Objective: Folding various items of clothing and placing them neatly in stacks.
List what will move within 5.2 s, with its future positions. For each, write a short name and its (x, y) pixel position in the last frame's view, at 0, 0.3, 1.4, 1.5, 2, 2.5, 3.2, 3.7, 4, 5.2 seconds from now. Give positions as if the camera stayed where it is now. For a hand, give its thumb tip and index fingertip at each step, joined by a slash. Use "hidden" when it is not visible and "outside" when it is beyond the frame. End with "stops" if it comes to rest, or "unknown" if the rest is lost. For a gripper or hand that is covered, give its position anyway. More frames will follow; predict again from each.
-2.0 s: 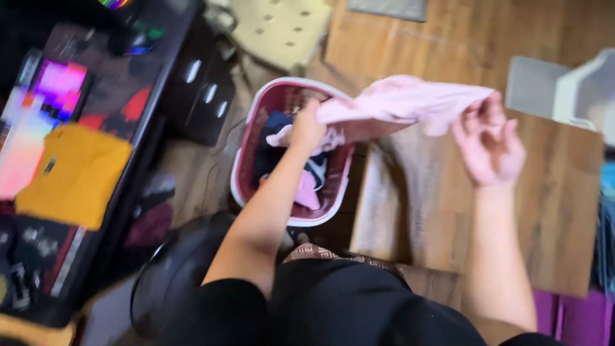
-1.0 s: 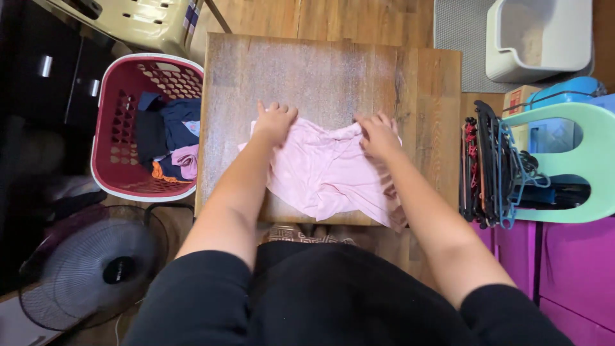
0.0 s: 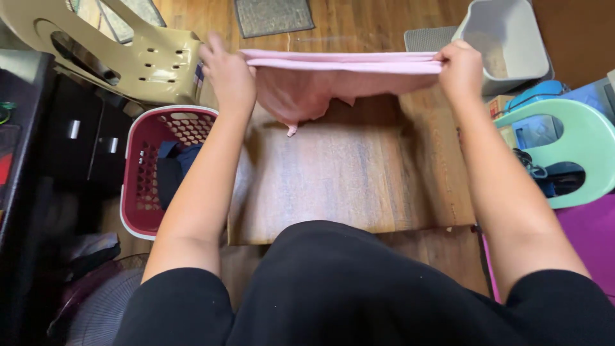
light pink shorts: (336, 82) (351, 91) (337, 147) (329, 164) (324, 145) (305, 124) (339, 104) (328, 156) (328, 183) (323, 169)
left hand: (246, 66)/(241, 61) (265, 72)/(272, 67) (255, 120)/(261, 107) (289, 118)/(296, 108) (312, 110)/(315, 103) (304, 72)/(307, 62) (298, 68)/(300, 54) (297, 196)/(302, 188) (300, 227)/(302, 216) (301, 160)/(303, 156)
right hand: (444, 59)/(435, 55) (420, 75)/(425, 60) (452, 105)/(447, 107) (407, 106)/(399, 102) (327, 110)/(328, 104) (319, 135)/(325, 111) (385, 59)/(377, 54) (371, 179)/(363, 174) (368, 213)/(359, 208) (311, 181)/(308, 167)

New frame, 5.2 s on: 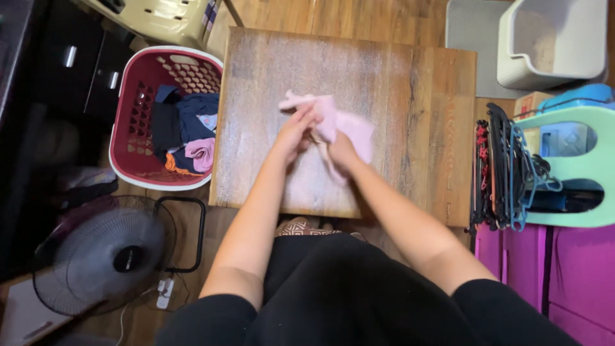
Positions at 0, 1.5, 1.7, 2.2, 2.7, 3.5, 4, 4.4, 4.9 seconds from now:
light pink shorts: (336, 130) outside outside outside outside outside hidden hidden hidden
left hand: (313, 118)/(316, 113) outside outside outside outside outside outside outside/(379, 329) (271, 342)/(241, 325)
right hand: (323, 142)/(320, 125) outside outside outside outside outside outside outside/(432, 345) (315, 324)/(315, 300)

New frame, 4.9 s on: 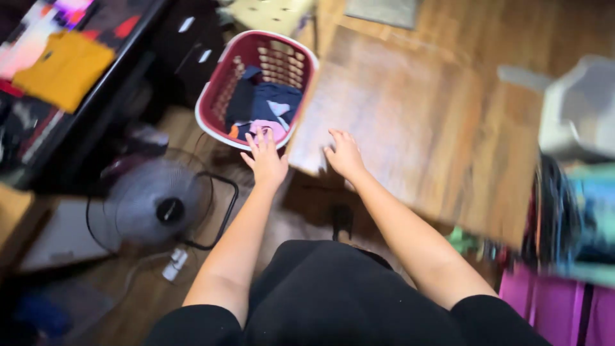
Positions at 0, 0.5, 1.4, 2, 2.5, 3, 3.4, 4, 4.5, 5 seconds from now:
navy blue T-shirt: (269, 101) (269, 101) (232, 30) (243, 33) (212, 28) outside (300, 22) (276, 50) (299, 59) (300, 59)
left hand: (285, 159)/(268, 130) (228, 109)/(208, 86) (198, 43)/(188, 36) (198, 41)/(188, 33) (199, 39)/(180, 19) outside (193, 4)/outside (236, 91)/(238, 77) (208, 103)/(210, 90) (227, 109)/(228, 95)
right hand: (326, 150)/(331, 131) (248, 81)/(246, 65) (210, 33)/(210, 34) (217, 49)/(219, 46) outside outside outside (278, 109)/(284, 80) (391, 24)/(403, 13) (370, 129)/(387, 128)

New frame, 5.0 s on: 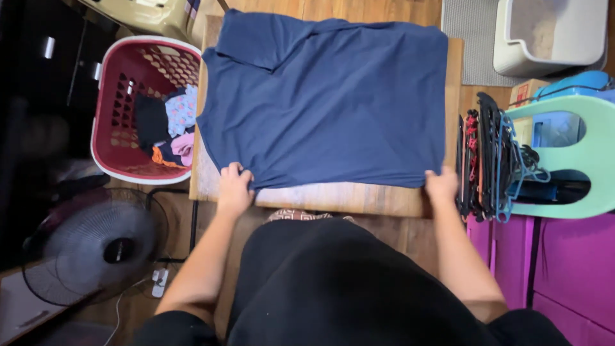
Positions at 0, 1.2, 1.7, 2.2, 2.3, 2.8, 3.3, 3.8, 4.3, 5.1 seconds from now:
navy blue T-shirt: (327, 106) (322, 125) (290, 105) (290, 97) (290, 97) (310, 110) (306, 110) (305, 78) (309, 72) (309, 85)
right hand: (428, 172)/(448, 167) (389, 146)/(403, 125) (356, 114)/(372, 90) (380, 139)/(398, 120) (395, 165)/(411, 146) (408, 195)/(417, 197) (414, 198)/(417, 197) (428, 116)/(430, 111) (410, 109)/(432, 88) (425, 135)/(435, 134)

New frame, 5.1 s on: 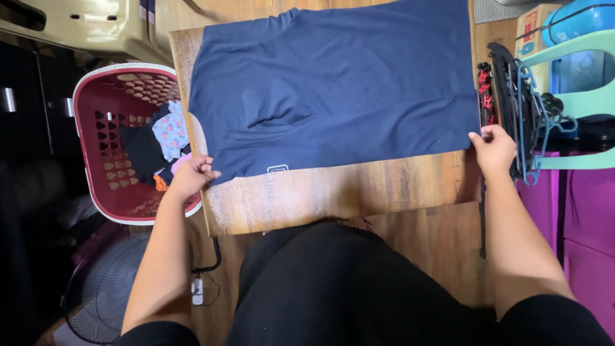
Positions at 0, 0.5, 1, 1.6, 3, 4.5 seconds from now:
navy blue T-shirt: (334, 94) (331, 105) (319, 121) (318, 123) (300, 108) (318, 109)
left hand: (220, 176)/(215, 165) (211, 176)/(207, 171) (239, 141)/(226, 122) (256, 112)/(256, 100) (249, 156)/(233, 145) (230, 161)/(241, 140)
right hand: (469, 136)/(481, 133) (464, 154)/(475, 148) (278, 121)/(286, 99) (292, 113)/(293, 101) (291, 159)/(293, 144) (294, 172)/(294, 133)

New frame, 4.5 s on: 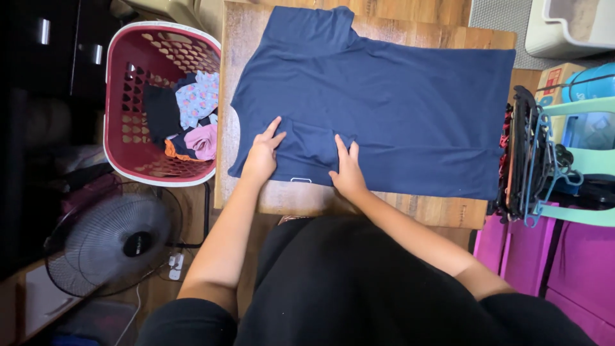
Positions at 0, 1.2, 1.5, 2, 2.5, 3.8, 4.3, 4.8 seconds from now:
navy blue T-shirt: (370, 115) (360, 133) (343, 135) (328, 170) (355, 189) (367, 187) (367, 187) (350, 183)
left hand: (271, 153)/(286, 135) (249, 48)/(225, 37) (234, 44)/(226, 38) (236, 168)/(232, 156) (258, 163)/(264, 156) (273, 163)/(261, 138) (308, 185)/(302, 156) (330, 178)/(311, 151)
right hand: (332, 174)/(339, 135) (464, 79)/(466, 51) (467, 91)/(470, 88) (439, 174)/(432, 163) (307, 164)/(314, 139) (354, 167)/(371, 145) (465, 197)/(493, 192) (456, 199)/(479, 198)

